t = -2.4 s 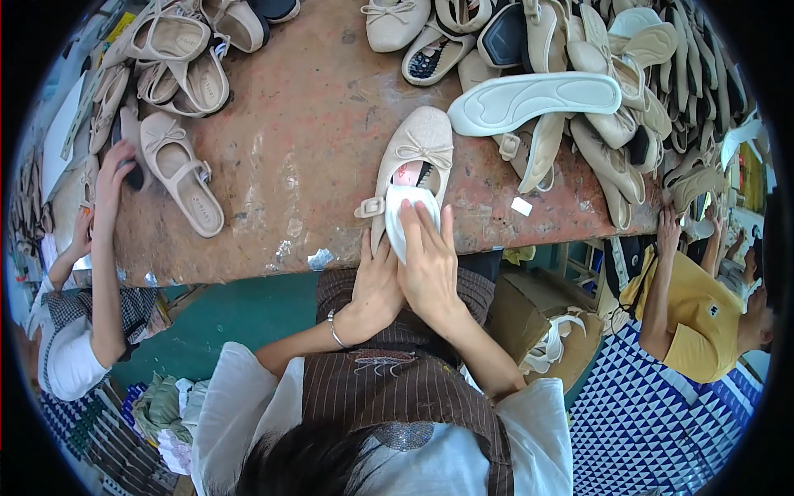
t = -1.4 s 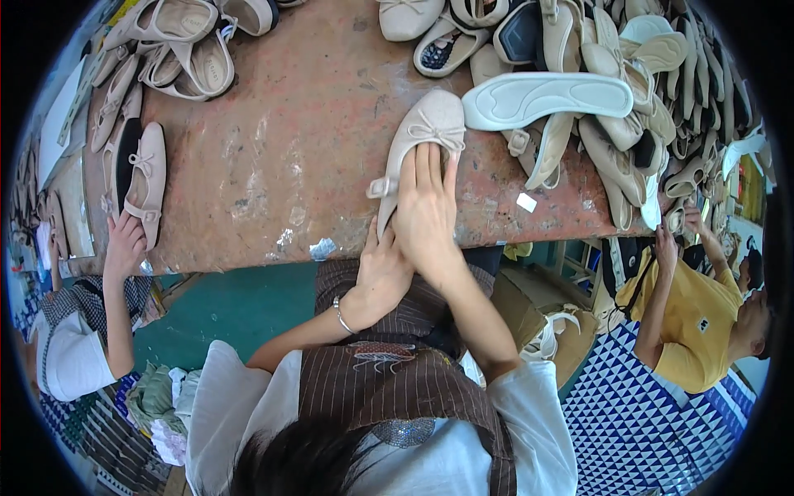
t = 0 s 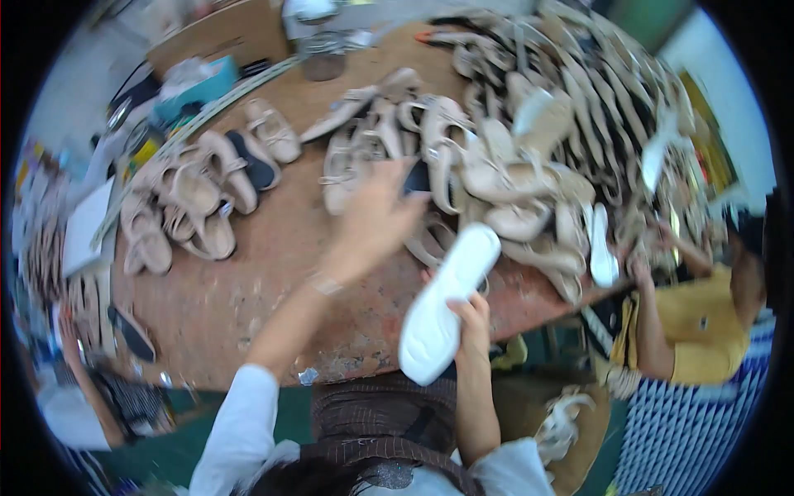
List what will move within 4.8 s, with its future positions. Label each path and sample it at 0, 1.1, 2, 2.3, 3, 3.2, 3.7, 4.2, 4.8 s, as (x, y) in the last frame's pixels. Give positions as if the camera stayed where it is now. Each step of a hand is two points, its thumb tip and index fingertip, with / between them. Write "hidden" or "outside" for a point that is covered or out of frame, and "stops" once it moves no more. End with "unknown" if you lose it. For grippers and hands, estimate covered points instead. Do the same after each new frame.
beige bow shoe: (341, 171) (357, 331) (356, 332) (358, 331) (384, 307) (386, 303) (386, 301) stops
beige and white insole: (448, 304) (383, 343) (357, 333) (358, 333) (383, 340) (387, 317) (388, 302) hidden hidden
left hand: (415, 200)/(398, 165) (319, 336)/(293, 312) (310, 318)/(306, 314) (304, 314)/(305, 314) (384, 384)/(384, 357) (385, 380)/(384, 353) (394, 379)/(391, 351) (393, 378)/(391, 353) (388, 372)/(388, 349)
right hand: (449, 302)/(441, 278) (376, 352)/(365, 337) (344, 348)/(330, 333) (350, 350)/(342, 336) (380, 354)/(380, 332) (382, 319)/(383, 298) (380, 334)/(387, 303) (383, 308)/(387, 292) (382, 301)/(388, 302)

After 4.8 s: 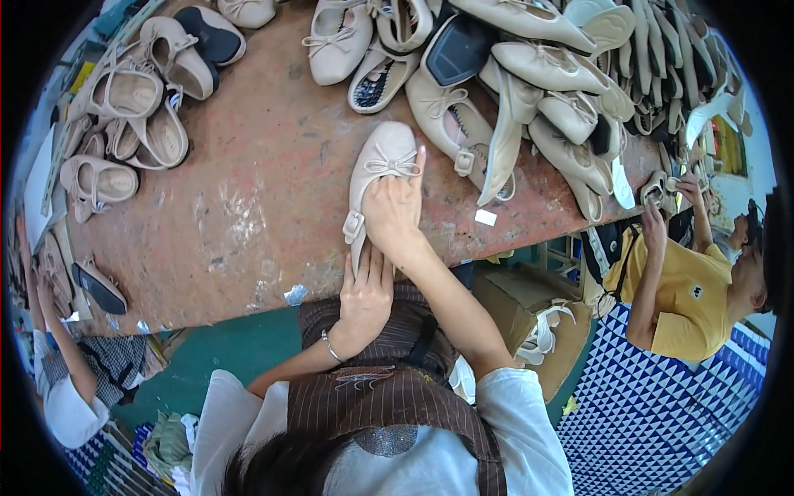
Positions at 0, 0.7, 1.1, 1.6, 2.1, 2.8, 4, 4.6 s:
beige bow shoe: (382, 186) (72, 130) (87, 154) (87, 154) (87, 154) (87, 154) hidden hidden
beige bow shoe: (339, 37) (339, 37) (338, 25) (368, 231) (372, 227) (368, 227) (376, 208) (374, 191)
beige and white insole: (504, 143) (504, 109) (467, 168) (491, 226) (416, 240) (373, 231) (378, 208) (376, 243)
left hand: (385, 278)/(383, 250) (128, 145)/(117, 134) (346, 59)/(336, 26) (414, 261)/(414, 232) (325, 249)/(292, 221) (328, 236)/(301, 215) (313, 248)/(306, 252) (388, 293)/(384, 258)
right hand: (375, 190)/(380, 191) (476, 120)/(509, 107) (469, 218)/(493, 160) (513, 218)/(469, 201) (400, 253)/(385, 238) (362, 240)/(349, 228) (395, 227)/(385, 209) (376, 262)/(370, 233)

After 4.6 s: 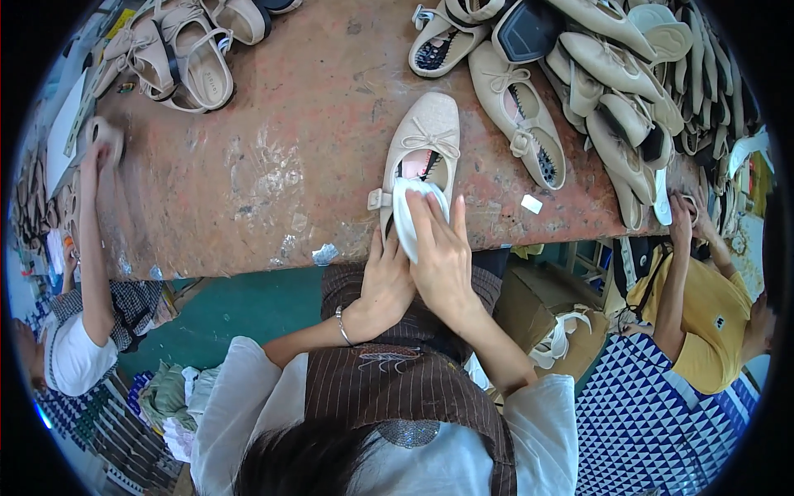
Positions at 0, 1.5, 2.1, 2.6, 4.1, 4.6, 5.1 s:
beige bow shoe: (419, 161) (410, 142) (204, 43) (211, 41) hidden hidden hidden
beige and white insole: (417, 213) (410, 148) hidden hidden hidden hidden hidden
beige bow shoe: hidden (622, 53) (595, 56) (603, 58) (590, 84) (592, 85) (120, 67)
beige bow shoe: (620, 155) (620, 155) (620, 155) (647, 142) (621, 169) (615, 194) (229, 34)
left hand: (418, 269)/(420, 233) (417, 210)/(409, 185) (233, 22)/outside (588, 67)/(602, 53) (190, 61)/(158, 64) (568, 93)/(590, 78) (105, 118)/(93, 111)
right hand: (413, 233)/(412, 201) (579, 130)/(568, 91) (619, 94)/(640, 37) (625, 167)/(655, 125) (612, 178)/(634, 170) (628, 216)/(626, 216) (353, 177)/(334, 156)

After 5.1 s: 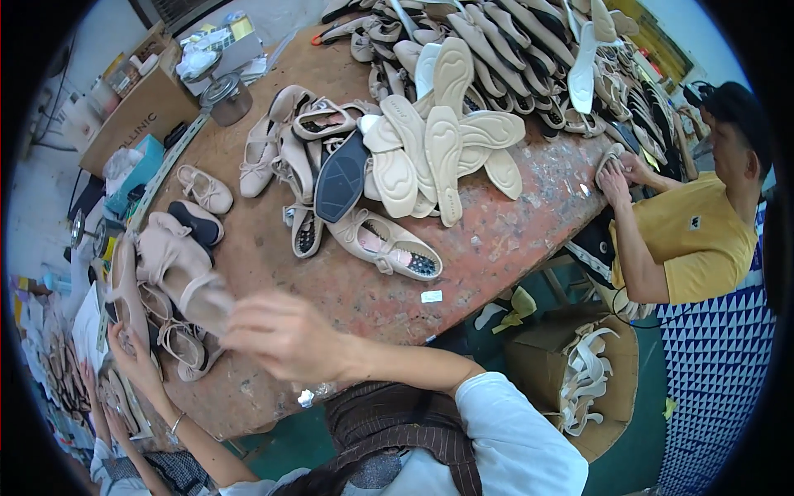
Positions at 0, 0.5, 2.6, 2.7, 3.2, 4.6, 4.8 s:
beige bow shoe: (127, 291) (148, 335) stops
beige bow shoe: (186, 273) (195, 305) stops
beige shoe with black sole: (340, 176) (340, 176) (340, 342) (338, 344) (338, 343) (336, 319) (344, 310)
beige and white insole: (444, 161) (442, 154) (352, 345) (338, 349) (309, 350) (309, 337) (330, 348)
left hand: (131, 329)/(119, 322) (351, 213)/(348, 173) (313, 360)/(285, 345) (317, 364)/(287, 346) (314, 359)/(292, 345) (374, 383)/(361, 373) (385, 379)/(371, 350)
right hand: (249, 345)/(230, 340) (444, 186)/(462, 178) (373, 349)/(352, 341) (361, 354)/(346, 346) (331, 355)/(321, 348) (341, 311)/(344, 285) (360, 362)/(354, 347)

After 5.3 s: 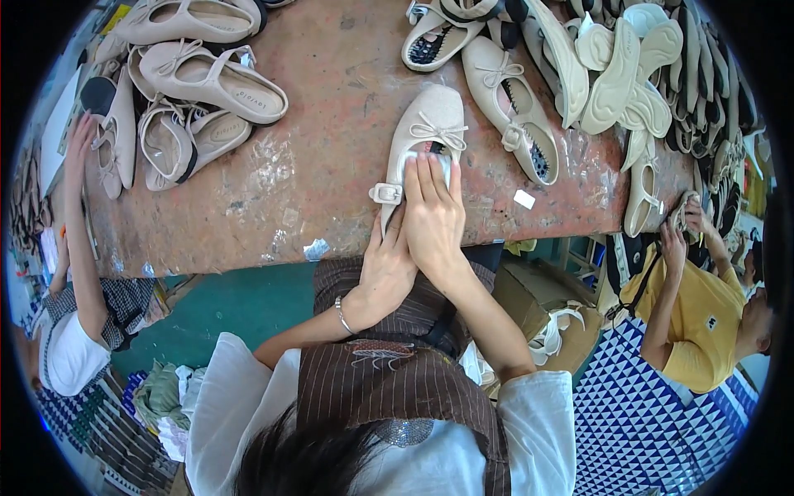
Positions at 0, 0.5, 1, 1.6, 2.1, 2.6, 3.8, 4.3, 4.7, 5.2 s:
beige shoe with black sole: (422, 151) (424, 149) (417, 142) (371, 127) (114, 138) stops
beige and white insole: (426, 171) hidden hidden (382, 124) hidden hidden hidden hidden hidden hidden
beige bow shoe: hidden hidden outside outside outside (404, 164) (367, 181) (373, 185) (411, 164) (404, 142)
beige and white insole: (558, 62) (558, 62) (558, 62) (558, 62) (543, 17) (595, 174) (380, 186) (379, 188) (412, 161) (403, 152)
left hand: (416, 255)/(418, 222) (416, 249)/(413, 216) (413, 251)/(415, 223) (360, 198)/(352, 188) outside (338, 201)/(343, 186) (322, 182)/(298, 163) (307, 169)/(305, 165) (377, 233)/(364, 228) (409, 248)/(408, 217)
right hand: (413, 197)/(417, 160) (412, 184)/(421, 152) (411, 163)/(420, 143) (481, 106)/(473, 93) (548, 47)/(553, 38) (630, 163)/(590, 128) (355, 196)/(349, 186) (373, 211)/(359, 191) (439, 138)/(460, 103) (402, 170)/(399, 134)

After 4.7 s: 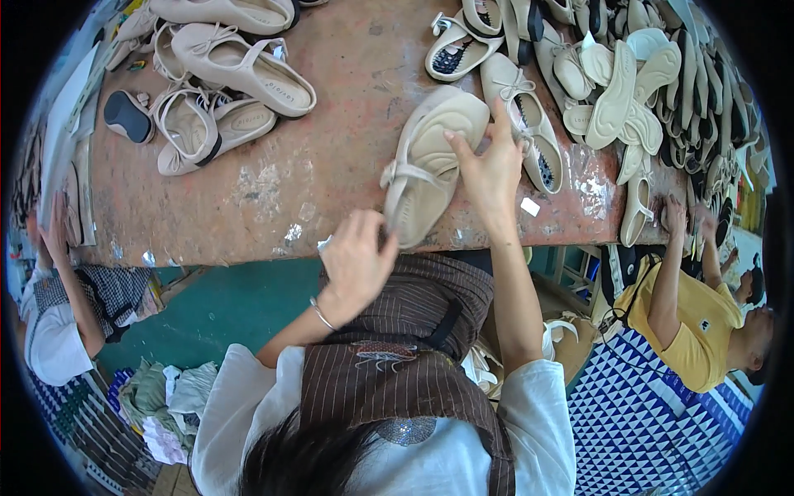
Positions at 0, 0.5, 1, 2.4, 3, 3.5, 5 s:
beige bow shoe: (429, 167) (421, 147) (425, 149) (422, 139) hidden (150, 34) (135, 106)
beige and white insole: (432, 164) (422, 155) (430, 154) (420, 148) hidden hidden hidden
beige and white insole: (613, 95) (613, 95) (613, 95) (613, 95) (613, 95) (611, 87) (463, 226)
beige bow shoe: hidden hidden hidden outside outside outside (393, 201)
left hand: (390, 233)/(378, 227) (418, 250)/(419, 220) (424, 251)/(424, 225) (421, 193)/(411, 170) (117, 60)/(91, 47) (159, 46)/(124, 59) (333, 180)/(318, 177)
right hand: (457, 144)/(479, 113) (417, 173)/(418, 139) (419, 186)/(433, 146) (623, 220)/(650, 217) (418, 105)/(455, 18) (593, 96)/(622, 102) (432, 234)/(422, 214)

